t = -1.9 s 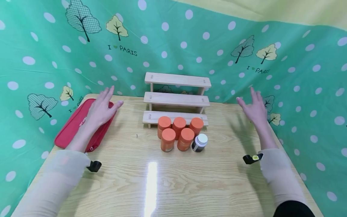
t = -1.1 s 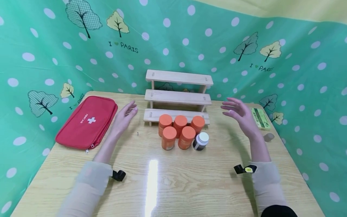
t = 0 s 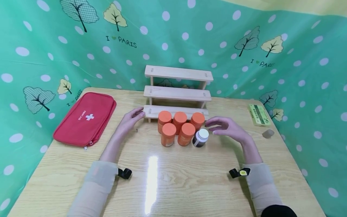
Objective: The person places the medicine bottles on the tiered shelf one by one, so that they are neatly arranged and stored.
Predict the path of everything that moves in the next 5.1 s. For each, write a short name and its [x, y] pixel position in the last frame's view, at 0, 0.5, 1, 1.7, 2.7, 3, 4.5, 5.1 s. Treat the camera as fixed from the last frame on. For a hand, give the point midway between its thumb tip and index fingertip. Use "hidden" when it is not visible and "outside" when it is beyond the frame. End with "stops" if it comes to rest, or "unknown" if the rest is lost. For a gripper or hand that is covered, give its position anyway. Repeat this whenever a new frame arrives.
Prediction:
white-capped purple-label bottle: [201, 138] [201, 138] [201, 138] [201, 138] [209, 134] [213, 130] [202, 73] [178, 58]
right hand: [208, 128] [204, 132] [203, 135] [201, 136] [210, 130] [214, 126] [203, 66] [178, 50]

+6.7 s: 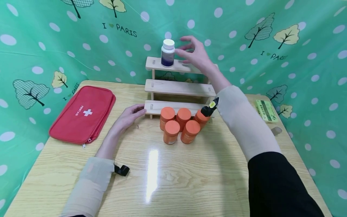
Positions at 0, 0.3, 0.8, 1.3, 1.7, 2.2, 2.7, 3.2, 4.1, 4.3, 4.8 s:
orange medicine bottle: [201, 119] [201, 119] [201, 119] [201, 119] [201, 119] [201, 119] [201, 119] [203, 114] [205, 84] [202, 72] [194, 51]
right hand: [176, 42] [187, 44] [207, 79] [208, 103] [204, 112] [202, 116] [200, 115] [205, 109] [206, 73] [203, 61] [195, 37]

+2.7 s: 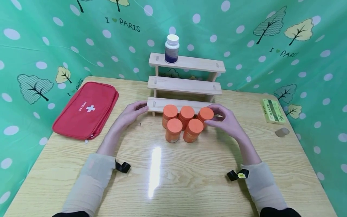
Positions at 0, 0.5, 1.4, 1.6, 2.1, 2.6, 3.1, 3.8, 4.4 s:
orange medicine bottle: [204, 118] [208, 112] [210, 81] [207, 69] [199, 47] [197, 47] [195, 49] stops
right hand: [204, 114] [209, 107] [211, 70] [208, 57] [200, 32] [198, 32] [195, 34] [194, 35] [205, 33]

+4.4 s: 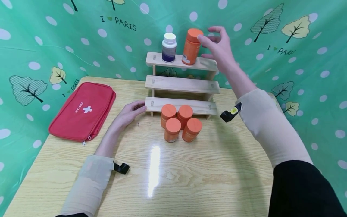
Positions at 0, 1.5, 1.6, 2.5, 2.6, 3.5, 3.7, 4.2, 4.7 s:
orange medicine bottle: [192, 130] [192, 130] [192, 130] [191, 130] [192, 130] [197, 126] [200, 122] [212, 100] [217, 77]
right hand: [203, 31] [203, 106] [202, 109] [191, 127] [191, 127] [197, 121] [200, 117] [213, 92] [218, 65]

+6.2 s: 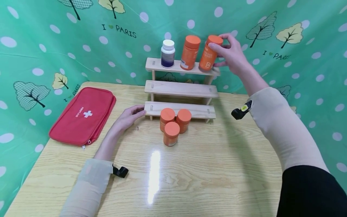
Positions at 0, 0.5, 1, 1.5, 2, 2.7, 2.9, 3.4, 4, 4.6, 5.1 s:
right hand: [211, 40] [209, 43] [209, 43] [209, 43] [210, 44] [210, 44] [210, 45] [210, 44] [210, 45] [224, 50] [220, 77]

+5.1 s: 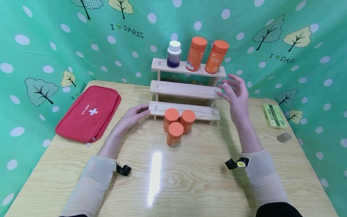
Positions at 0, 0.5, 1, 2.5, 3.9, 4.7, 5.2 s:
orange medicine bottle: [188, 121] [188, 121] [188, 121] [187, 122] [193, 101] [184, 78] [175, 76]
right hand: [226, 78] [216, 93] [198, 105] [186, 118] [195, 94] [185, 67] [174, 66]

